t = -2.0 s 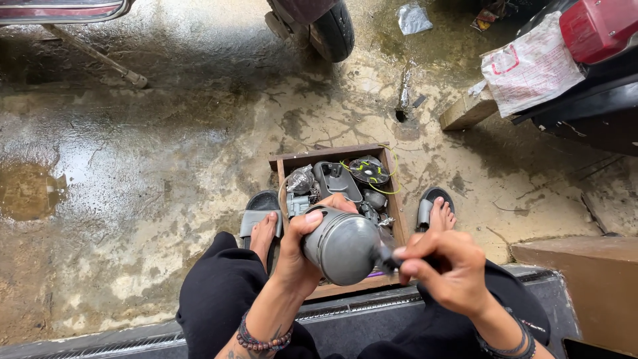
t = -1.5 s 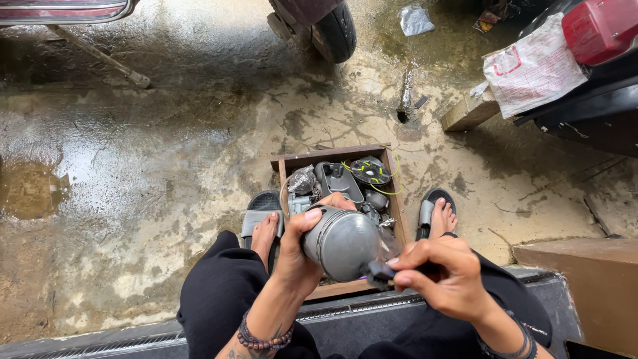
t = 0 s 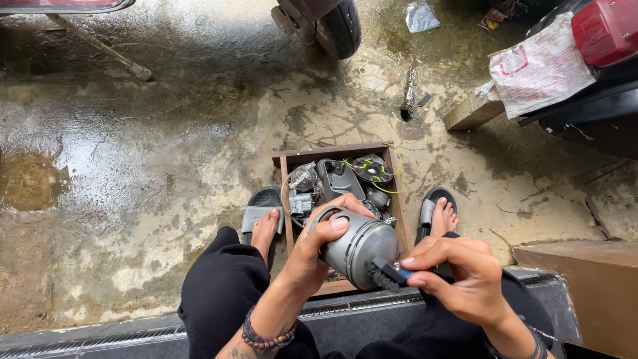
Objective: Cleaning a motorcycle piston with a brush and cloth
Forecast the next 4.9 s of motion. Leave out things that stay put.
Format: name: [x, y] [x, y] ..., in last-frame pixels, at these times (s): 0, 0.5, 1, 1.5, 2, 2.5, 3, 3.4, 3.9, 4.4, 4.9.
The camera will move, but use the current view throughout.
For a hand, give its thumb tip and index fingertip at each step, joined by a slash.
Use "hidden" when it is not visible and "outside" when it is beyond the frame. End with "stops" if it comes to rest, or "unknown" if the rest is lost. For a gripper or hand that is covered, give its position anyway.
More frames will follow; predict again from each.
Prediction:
grey metal piston: [357, 247] [353, 245] [356, 244] [352, 240] [350, 239] [348, 234] [356, 241] [361, 247] [358, 249] stops
small blue-handled brush: [403, 276] [411, 253] [432, 231] [406, 245] [404, 254] [397, 266] [400, 297] [401, 287] [404, 281] [408, 274] [432, 237]
left hand: [343, 224]/[368, 221] [337, 221]/[362, 221] [342, 220]/[365, 218] [340, 218]/[362, 214] [336, 217]/[357, 213] [332, 212]/[352, 209] [341, 219]/[363, 213] [346, 225]/[370, 222] [341, 227]/[366, 223] [340, 229]/[365, 223] [343, 230]/[365, 217]
right hand: [409, 277]/[408, 266] [418, 257]/[422, 251] [429, 240]/[443, 235] [401, 253]/[416, 256] [400, 262]/[412, 264] [394, 274]/[407, 272] [402, 303]/[402, 288] [403, 291]/[405, 277] [406, 281]/[410, 271] [412, 274]/[414, 265] [434, 242]/[439, 231]

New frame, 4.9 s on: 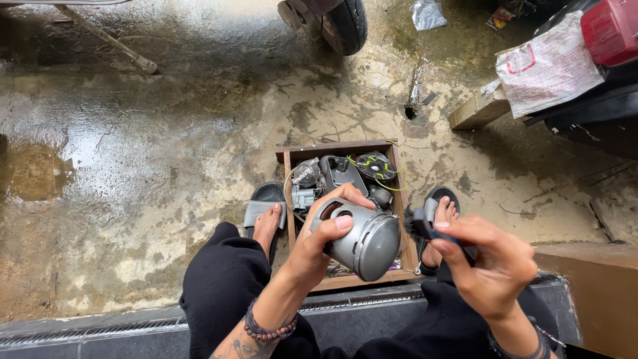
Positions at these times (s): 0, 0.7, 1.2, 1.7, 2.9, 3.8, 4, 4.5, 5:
grey metal piston: [359, 238] [348, 227] [349, 228] [356, 232] [355, 231] [349, 237] [344, 229] stops
small blue-handled brush: [435, 232] [410, 244] [409, 247] [419, 243] [415, 246] [417, 239] [400, 264] stops
left hand: [346, 224]/[368, 212] [343, 218]/[354, 201] [346, 216]/[356, 204] [356, 222]/[362, 209] [360, 227]/[359, 206] [342, 226]/[357, 209] [332, 216]/[348, 201] [330, 218]/[351, 204] [349, 221]/[356, 205]
right hand: [436, 237]/[442, 226] [414, 248]/[413, 243] [416, 252]/[412, 247] [420, 250]/[421, 245] [418, 254]/[418, 250] [425, 248]/[423, 244] [408, 265]/[404, 261] [409, 272]/[402, 267] [411, 267]/[407, 263]

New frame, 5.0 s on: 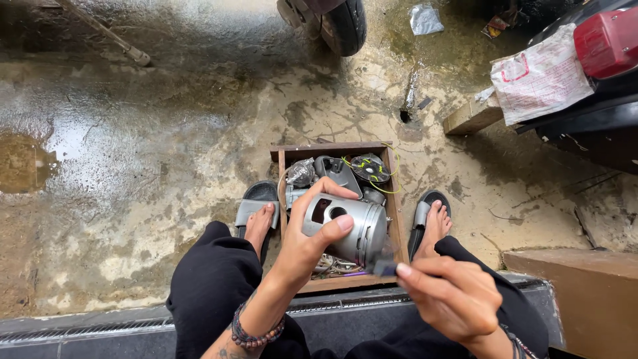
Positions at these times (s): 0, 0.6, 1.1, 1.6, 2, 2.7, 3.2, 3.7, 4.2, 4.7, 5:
grey metal piston: [346, 229] [355, 244] [354, 239] [354, 244] [360, 251] [341, 222] [349, 202] [375, 241] [394, 290] [386, 243] [402, 242]
small blue-handled brush: [398, 269] [416, 246] [413, 248] [416, 240] [404, 266] [404, 237] [390, 273] [430, 293] [433, 304] [428, 274] [432, 254]
left hand: [348, 222]/[354, 205] [362, 239]/[362, 219] [362, 238]/[361, 212] [366, 238]/[361, 214] [373, 241]/[368, 221] [321, 186]/[347, 186] [325, 180]/[347, 190] [360, 226]/[377, 218] [390, 298]/[417, 252] [411, 284]/[409, 213] [411, 229]/[422, 216]
right hand: [407, 269]/[403, 266] [420, 254]/[421, 249] [421, 256]/[419, 252] [422, 248]/[418, 242] [414, 266]/[404, 264] [400, 237]/[396, 234] [397, 282]/[393, 260] [431, 305]/[435, 284] [435, 323]/[446, 299] [431, 291]/[439, 270] [433, 277]/[439, 251]

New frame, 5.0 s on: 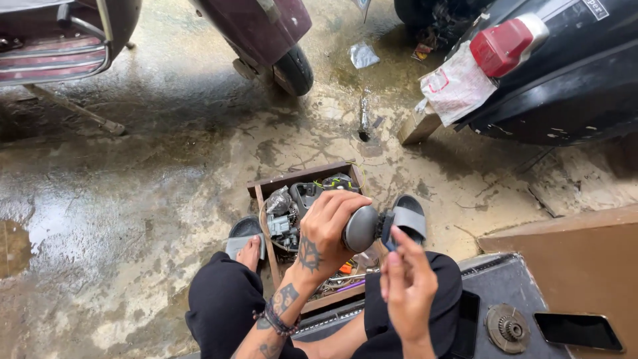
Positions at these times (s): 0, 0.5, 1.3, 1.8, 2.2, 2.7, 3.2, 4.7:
grey metal piston: [357, 227] [356, 221] [334, 217] [315, 220] [315, 219] [334, 220] stops
small blue-handled brush: [390, 237] [384, 234] [362, 251] [345, 249] [342, 255] [350, 257] [350, 244] [345, 244]
left hand: [362, 216]/[367, 203] [358, 211]/[365, 195] [339, 208]/[340, 192] [320, 211]/[321, 196] [321, 211]/[320, 195] [337, 212]/[343, 195] [331, 213]/[339, 194] [337, 209]/[340, 194]
right hand: [395, 256]/[395, 234] [384, 247]/[385, 224] [367, 266]/[367, 242] [351, 265]/[348, 239] [350, 268]/[347, 242] [356, 269]/[354, 246] [358, 260]/[351, 238] [354, 263]/[344, 243]

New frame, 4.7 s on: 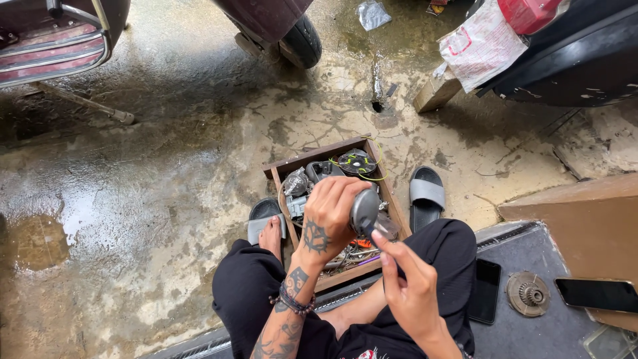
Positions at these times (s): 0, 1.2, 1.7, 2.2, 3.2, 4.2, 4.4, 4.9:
small blue-handled brush: [377, 235] [389, 229] [403, 215] [386, 230] [375, 233] [381, 236] [394, 227] [397, 227]
left hand: [365, 200]/[369, 186] [368, 199]/[374, 192] [370, 203]/[378, 194] [367, 202]/[375, 192] [363, 201]/[366, 186] [369, 207]/[368, 190] [371, 209]/[366, 187] [377, 209]/[367, 187]
right hand: [387, 254]/[375, 235] [399, 240]/[387, 225] [408, 228]/[399, 210] [395, 239]/[383, 224] [383, 247]/[371, 231] [387, 249]/[375, 234] [398, 239]/[390, 223] [401, 239]/[392, 224]

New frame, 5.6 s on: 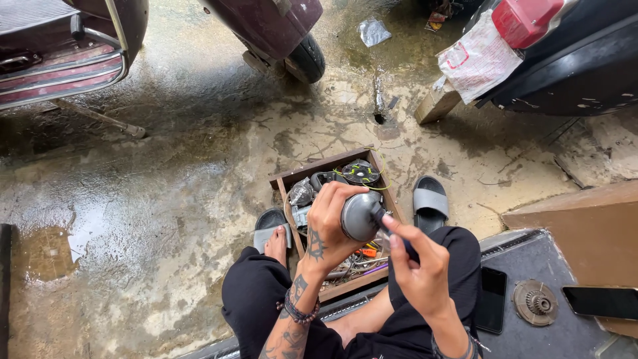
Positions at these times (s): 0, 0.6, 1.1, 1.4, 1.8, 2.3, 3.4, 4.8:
grey metal piston: [360, 216] [358, 211] [352, 207] [357, 213] [355, 211] [357, 216] [356, 219] [370, 234]
small blue-handled brush: [390, 225] [406, 213] [371, 241] [398, 210] [380, 248] [382, 244] [430, 226] [420, 277]
left hand: [374, 215]/[364, 191] [376, 216]/[362, 187] [372, 213]/[353, 185] [376, 214]/[360, 188] [367, 210]/[356, 188] [364, 208]/[361, 191] [384, 226]/[364, 194] [373, 219]/[392, 203]
right hand: [394, 238]/[386, 223] [401, 225]/[409, 208] [371, 251]/[370, 244] [394, 219]/[397, 205] [383, 249]/[381, 238] [382, 250]/[382, 242] [435, 239]/[437, 230] [425, 304]/[416, 325]

